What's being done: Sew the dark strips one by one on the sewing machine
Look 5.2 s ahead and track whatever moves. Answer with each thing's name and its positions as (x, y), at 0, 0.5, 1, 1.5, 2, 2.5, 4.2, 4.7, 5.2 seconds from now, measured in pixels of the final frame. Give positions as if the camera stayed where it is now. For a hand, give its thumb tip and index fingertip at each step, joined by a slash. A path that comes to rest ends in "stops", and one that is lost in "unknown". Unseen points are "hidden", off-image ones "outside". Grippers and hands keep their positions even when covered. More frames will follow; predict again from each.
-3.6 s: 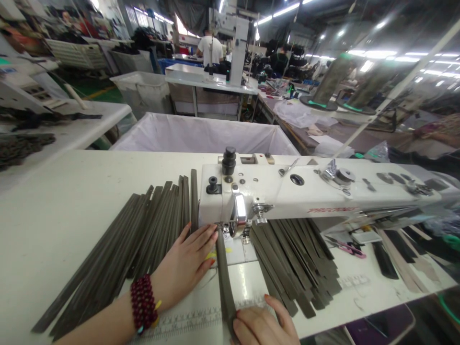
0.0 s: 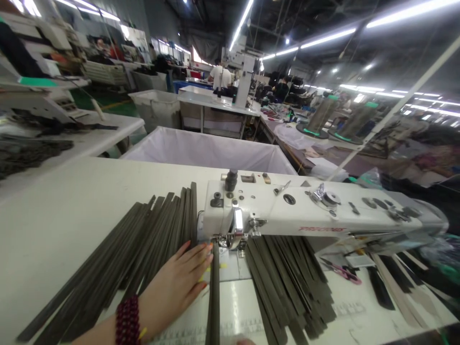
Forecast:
dark olive fabric strip: (214, 295) (215, 295) (218, 284) (217, 269) (216, 254) hidden (187, 241) (187, 241) hidden
dark olive fabric strip: hidden hidden hidden hidden hidden (259, 280) hidden (217, 301) (218, 289)
pile of sewn dark strips: (126, 259) (126, 259) (126, 259) (126, 259) (126, 259) (126, 259) (127, 243) (131, 246) (131, 246)
left hand: (204, 279)/(216, 259) (206, 277)/(216, 256) (208, 264)/(214, 253) (208, 262)/(216, 247) (208, 263)/(214, 250) (208, 263)/(213, 251) (155, 298)/(176, 264) (209, 286)/(216, 258) (209, 273)/(217, 251)

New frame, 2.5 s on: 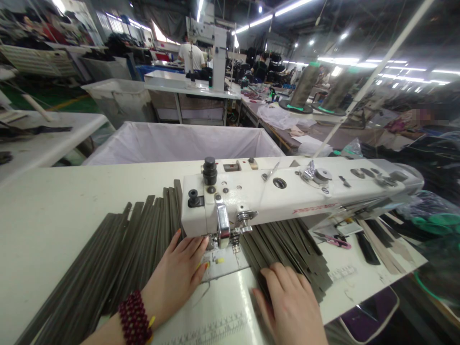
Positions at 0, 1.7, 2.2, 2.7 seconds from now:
dark olive fabric strip: (257, 270) hidden (218, 297) (217, 285)
pile of sewn dark strips: (113, 266) (103, 261) (108, 264) (108, 264)
left hand: (204, 261)/(208, 247) (149, 311)/(166, 272) (208, 284)/(212, 254) (206, 270)/(212, 247)

